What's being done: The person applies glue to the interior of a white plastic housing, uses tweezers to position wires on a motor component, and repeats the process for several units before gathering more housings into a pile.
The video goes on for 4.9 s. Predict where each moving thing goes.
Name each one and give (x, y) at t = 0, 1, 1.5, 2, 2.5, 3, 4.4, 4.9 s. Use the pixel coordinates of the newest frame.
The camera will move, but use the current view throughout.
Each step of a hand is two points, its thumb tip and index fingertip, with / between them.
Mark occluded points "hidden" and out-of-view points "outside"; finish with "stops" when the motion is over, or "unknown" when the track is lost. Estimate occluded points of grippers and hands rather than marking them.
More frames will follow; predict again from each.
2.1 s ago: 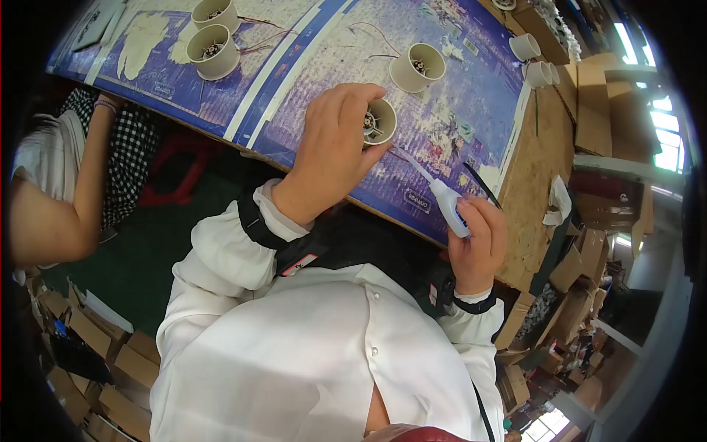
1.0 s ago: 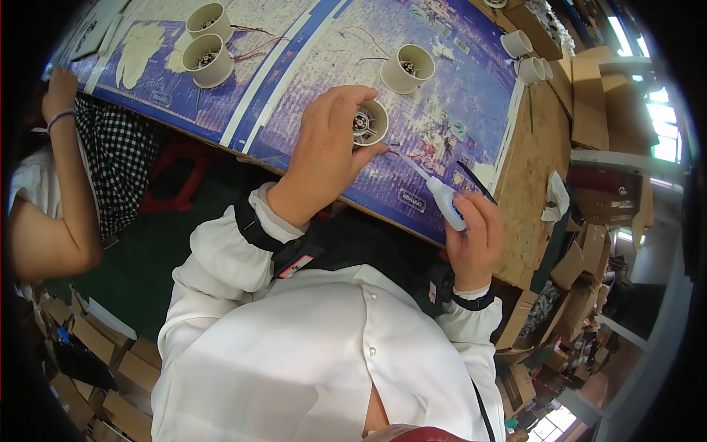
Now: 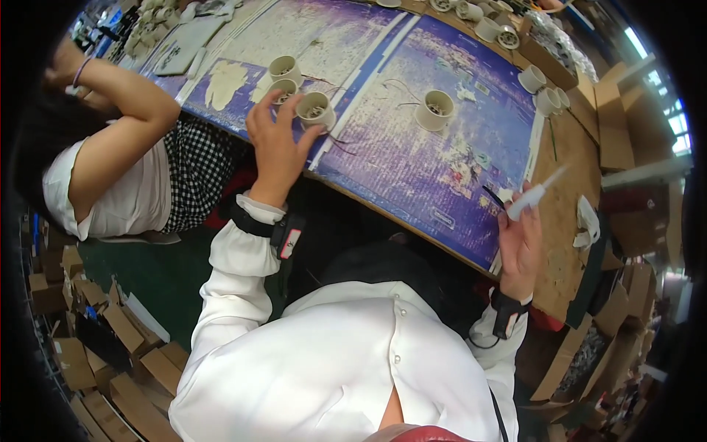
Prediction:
white plastic housing with motor and wires: (315, 112) (312, 95) stops
white plastic housing with motor and wires: (435, 110) (436, 134) (418, 168) (415, 174) (414, 169) (416, 172) (407, 158) (408, 158)
white glue bottle with long nozzle: (527, 200) (528, 171) stops
left hand: (318, 128)/(299, 98) (438, 151)/(448, 111) (419, 199)/(429, 151) (417, 195)/(429, 155) (421, 197)/(425, 152) (422, 199)/(424, 153) (416, 169)/(418, 130) (418, 154)/(419, 133)
right hand: (526, 211)/(524, 188) (525, 192)/(543, 176) (454, 186)/(454, 169) (439, 193)/(440, 182) (446, 192)/(445, 184) (440, 189)/(443, 183) (434, 186)/(436, 176) (439, 183)/(437, 174)

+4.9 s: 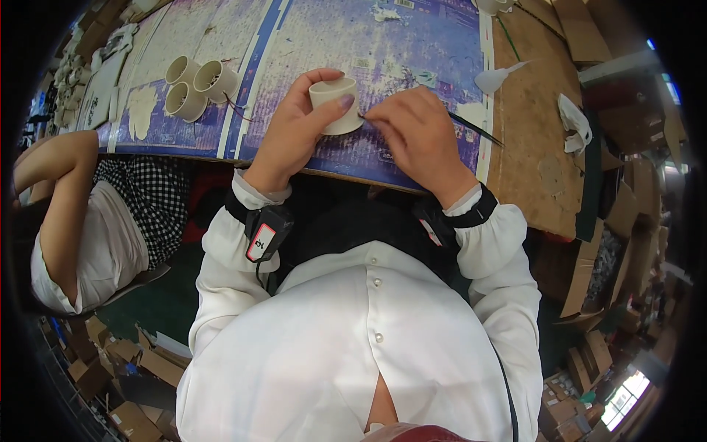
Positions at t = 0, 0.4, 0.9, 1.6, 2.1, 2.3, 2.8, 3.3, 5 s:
white plastic housing with motor and wires: (335, 105) (343, 103) (335, 103) (340, 101) (339, 111) (336, 108) (334, 111) (334, 112) (345, 121)
left hand: (344, 96)/(342, 73) (340, 72)/(357, 90) (334, 88)/(342, 77) (342, 103)/(340, 73) (344, 115)/(341, 86) (344, 114)/(337, 84) (347, 123)/(335, 92) (344, 123)/(332, 93) (366, 133)/(346, 114)
right hand: (381, 121)/(374, 112) (394, 104)/(391, 98) (397, 104)/(395, 98) (376, 122)/(375, 113) (377, 135)/(371, 127) (380, 130)/(371, 120) (382, 138)/(372, 125) (384, 143)/(367, 128) (397, 160)/(387, 149)

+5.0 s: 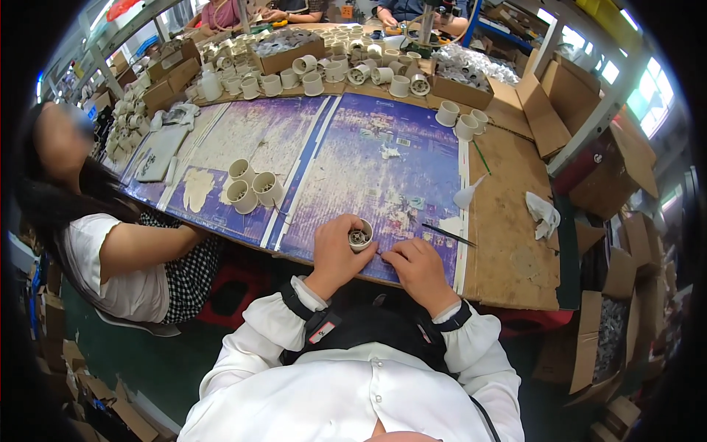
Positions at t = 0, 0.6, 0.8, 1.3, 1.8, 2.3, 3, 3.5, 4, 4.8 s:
black tweezers: (447, 234) (440, 227) (440, 227) (400, 208) (395, 216) (395, 211) (408, 196) (394, 208) stops
left hand: (374, 244)/(360, 229) (376, 237)/(361, 205) (374, 243)/(360, 210) (373, 240)/(358, 210) (371, 241)/(357, 212) (371, 240)/(358, 211) (371, 236)/(361, 205) stops
right hand: (395, 264)/(388, 256) (451, 232)/(444, 220) (451, 233)/(442, 219) (399, 216)/(398, 206) (392, 220)/(392, 215) (392, 221)/(392, 214) (389, 207)/(388, 197) (377, 220)/(377, 210) stops

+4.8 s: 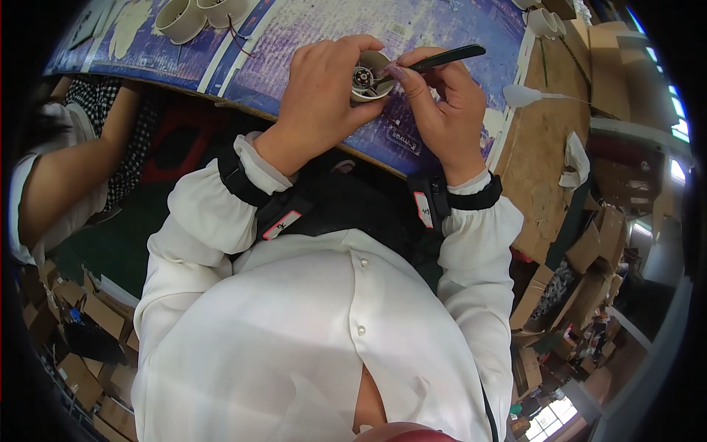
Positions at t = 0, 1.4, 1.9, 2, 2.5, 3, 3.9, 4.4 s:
white plastic housing with motor and wires: (371, 76) (372, 79) (370, 78) (370, 78) (370, 77) (370, 79) (355, 77) (355, 77)
left hand: (380, 96)/(380, 47) (379, 98)/(378, 50) (378, 96)/(376, 49) (378, 96)/(375, 49) (378, 96)/(376, 47) (380, 98)/(378, 49) (372, 99)/(364, 53) (369, 97)/(359, 49)
right hand: (395, 74)/(398, 60) (398, 79)/(402, 66) (397, 78)/(400, 64) (398, 77)/(400, 64) (398, 77)/(401, 63) (396, 80)/(401, 66) (416, 68)/(413, 62) (426, 63)/(428, 55)

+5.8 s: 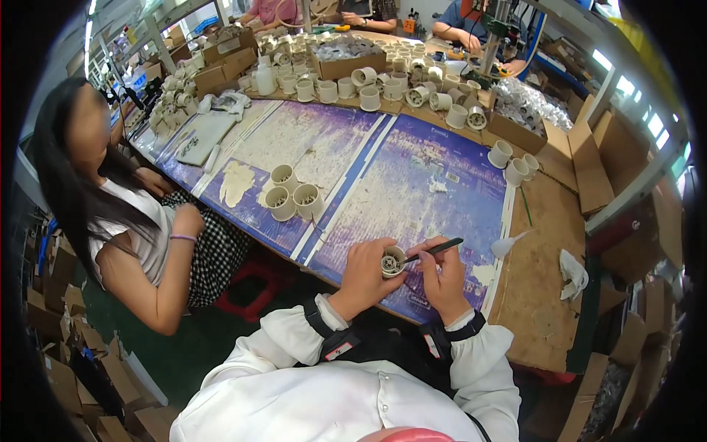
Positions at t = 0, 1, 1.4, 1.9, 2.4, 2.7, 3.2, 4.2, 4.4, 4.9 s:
white glue bottle with long nozzle: (503, 246) (503, 246) (503, 246) (503, 246) (503, 246) (503, 246) (503, 246) (506, 236) (505, 232) (479, 297)
black tweezers: (433, 250) (431, 254) (429, 253) (428, 254) (428, 254) (428, 254) (437, 254) (504, 295) stops

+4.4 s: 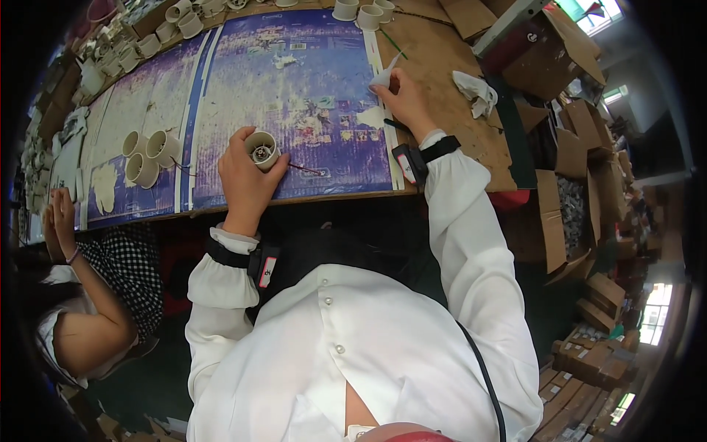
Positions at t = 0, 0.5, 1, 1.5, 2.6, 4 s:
white plastic housing with motor and wires: (262, 150) (265, 148) (262, 152) (264, 152) (274, 153) (276, 151)
white glue bottle with long nozzle: (382, 80) (382, 147) (363, 171) hidden (365, 185) (370, 175)
right hand: (373, 93)/(387, 79) (374, 158)/(377, 142) (360, 178)/(362, 161) unknown

